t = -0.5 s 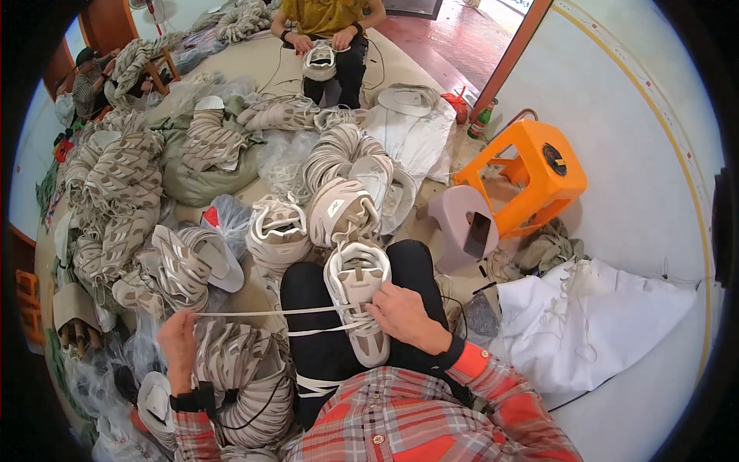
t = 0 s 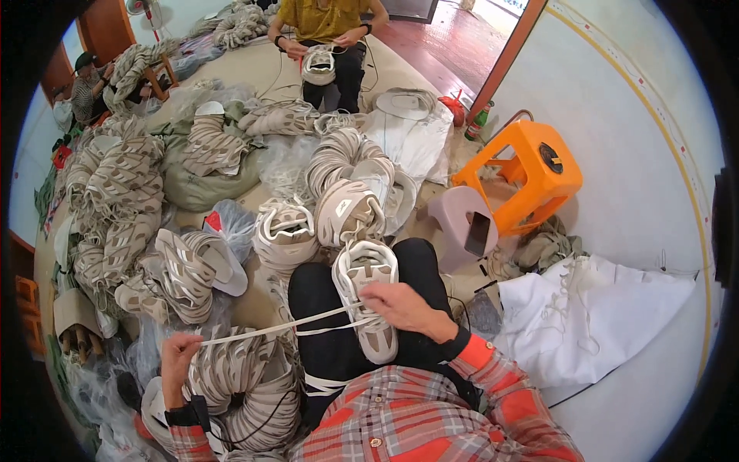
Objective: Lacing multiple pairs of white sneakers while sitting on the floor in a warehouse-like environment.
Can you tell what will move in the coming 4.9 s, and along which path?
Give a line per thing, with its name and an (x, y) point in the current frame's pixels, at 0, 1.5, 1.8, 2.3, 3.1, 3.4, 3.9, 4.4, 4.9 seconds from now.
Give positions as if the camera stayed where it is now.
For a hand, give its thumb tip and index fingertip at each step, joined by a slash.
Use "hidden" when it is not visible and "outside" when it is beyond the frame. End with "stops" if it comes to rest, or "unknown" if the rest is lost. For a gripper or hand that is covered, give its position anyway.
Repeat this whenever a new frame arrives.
flat off-white shoelace: (329, 313) (358, 321) (359, 317) (357, 317) (363, 300) (400, 293) (392, 301) (386, 295) (381, 302)
left hand: (196, 346)/(197, 338) (343, 313)/(341, 312) (345, 310)/(340, 311) (349, 307)/(345, 310) (302, 344)/(303, 328) (347, 302)/(348, 288) (383, 297)/(383, 290) (382, 289)/(383, 284) (347, 277)/(349, 273)
right hand: (371, 301)/(366, 291) (375, 300)/(371, 292) (370, 303)/(364, 293) (362, 300)/(354, 296) (445, 246)/(442, 243) (576, 242)/(577, 239) (406, 296)/(402, 291) (398, 297)/(395, 288) (405, 302)/(406, 296)

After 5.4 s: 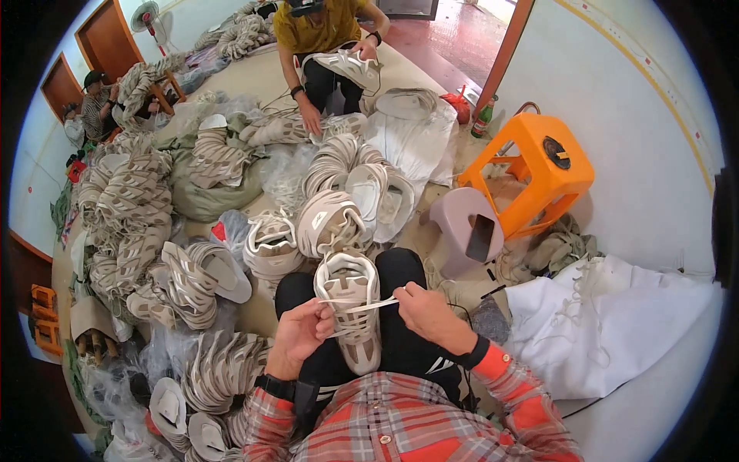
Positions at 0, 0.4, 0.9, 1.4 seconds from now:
flat off-white shoelace: (360, 307) (366, 311) (322, 304) (331, 334)
left hand: (318, 304)/(323, 308) (316, 304)/(321, 310) (124, 307)/(126, 310) (257, 303)/(262, 300)
right hand: (400, 307)/(404, 303) (400, 323)/(404, 321) (374, 305)/(376, 299) (326, 373)/(323, 365)

